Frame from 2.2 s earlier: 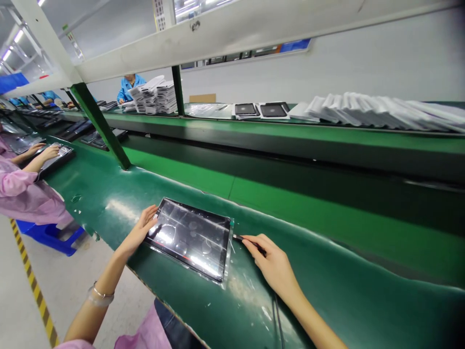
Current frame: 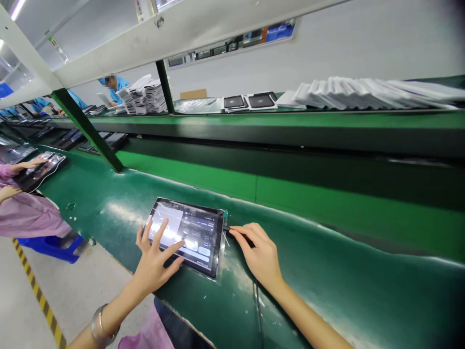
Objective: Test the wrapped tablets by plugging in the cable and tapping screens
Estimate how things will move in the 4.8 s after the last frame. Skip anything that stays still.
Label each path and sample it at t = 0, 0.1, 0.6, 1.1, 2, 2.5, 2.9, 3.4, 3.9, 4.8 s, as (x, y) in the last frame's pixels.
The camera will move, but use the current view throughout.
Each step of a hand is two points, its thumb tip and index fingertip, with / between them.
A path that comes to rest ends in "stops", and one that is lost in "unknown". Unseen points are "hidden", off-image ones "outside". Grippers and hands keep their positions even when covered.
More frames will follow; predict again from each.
black charging cable: (256, 291) (257, 292) (258, 290) (258, 289) (258, 279) (258, 277) (256, 273) (255, 271) (256, 272) (258, 277)
left hand: (175, 254)/(183, 244) (177, 254)/(184, 243) (206, 280)/(207, 253) (204, 269)/(206, 254) (166, 196)/(170, 192) (189, 208)/(191, 207) (186, 208)/(190, 206) (188, 205)/(187, 209) (174, 208)/(181, 201) (197, 233)/(194, 210)

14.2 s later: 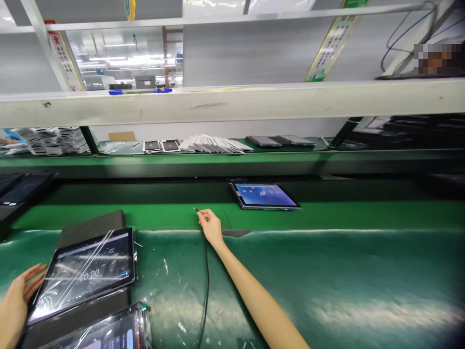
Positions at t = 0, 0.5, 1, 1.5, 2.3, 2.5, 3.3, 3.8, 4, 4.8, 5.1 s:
black charging cable: (207, 271) (208, 259) (167, 268) (168, 270) (165, 275) (161, 275) (162, 286) (162, 288) (162, 288) (164, 295) (164, 301)
film-wrapped tablet: (86, 272) (93, 263) stops
film-wrapped tablet: (98, 334) outside stops
left hand: (25, 271)/(41, 268) (35, 266)/(46, 259) (61, 307)/(48, 257) (44, 269)/(51, 258) (57, 267)/(50, 248) (65, 262)/(54, 243) (82, 287)/(92, 262) (83, 289)/(93, 265) (84, 288)/(93, 266) outside outside
right hand: (197, 211)/(199, 216) (192, 214)/(192, 214) (145, 233)/(146, 232) (146, 234)/(147, 233) (141, 233)/(141, 234) (138, 231)/(138, 232) (137, 231)/(137, 234) stops

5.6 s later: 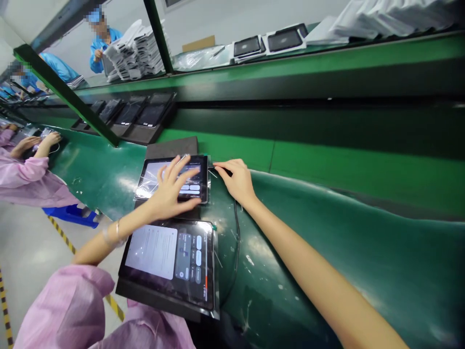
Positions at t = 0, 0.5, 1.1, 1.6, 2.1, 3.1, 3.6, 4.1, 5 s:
black charging cable: (238, 233) (246, 235) (284, 260) (251, 289) (233, 324) hidden hidden hidden hidden
black foam tray: (171, 215) (171, 215) (171, 215) (171, 215) (171, 215) (177, 222) (218, 257) (302, 302) (306, 291)
film-wrapped tablet: (174, 180) (174, 180) (174, 180) (174, 180) (174, 180) (187, 193) (221, 218) (258, 237) (257, 236)
film-wrapped tablet: (169, 259) (169, 259) (169, 259) (169, 259) (169, 259) (173, 271) (239, 338) outside outside
left hand: (199, 200)/(199, 172) (216, 179)/(214, 164) (198, 181)/(199, 162) (190, 205)/(195, 196) (194, 211)/(198, 201) (142, 170)/(150, 162) (162, 198)/(167, 188) (201, 200)/(201, 187) (198, 199)/(199, 189)
right hand: (216, 166)/(212, 167) (219, 168)/(216, 172) (268, 211)/(265, 209) (248, 247)/(239, 241) (212, 270)/(199, 264) unknown

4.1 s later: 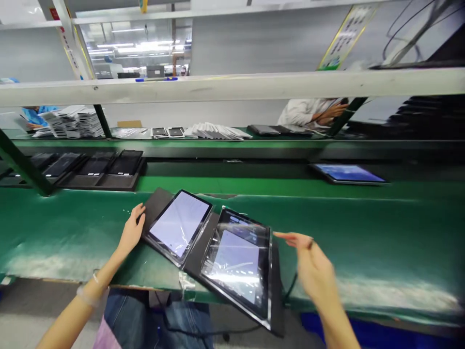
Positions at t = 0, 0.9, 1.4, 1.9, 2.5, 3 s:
black charging cable: hidden hidden hidden (210, 301) (251, 329) (265, 318)
black foam tray: (201, 246) (204, 241) (208, 250) (213, 249) (216, 251) (218, 252)
film-wrapped tablet: (179, 225) (181, 228) (179, 240) (185, 246) stops
film-wrapped tablet: (238, 262) (239, 257) (247, 263) (255, 257) stops
left hand: (144, 215)/(143, 206) (142, 218)/(142, 212) (134, 238)/(134, 229) (149, 278)/(140, 250) (155, 290)/(142, 254) (155, 285)/(140, 251)

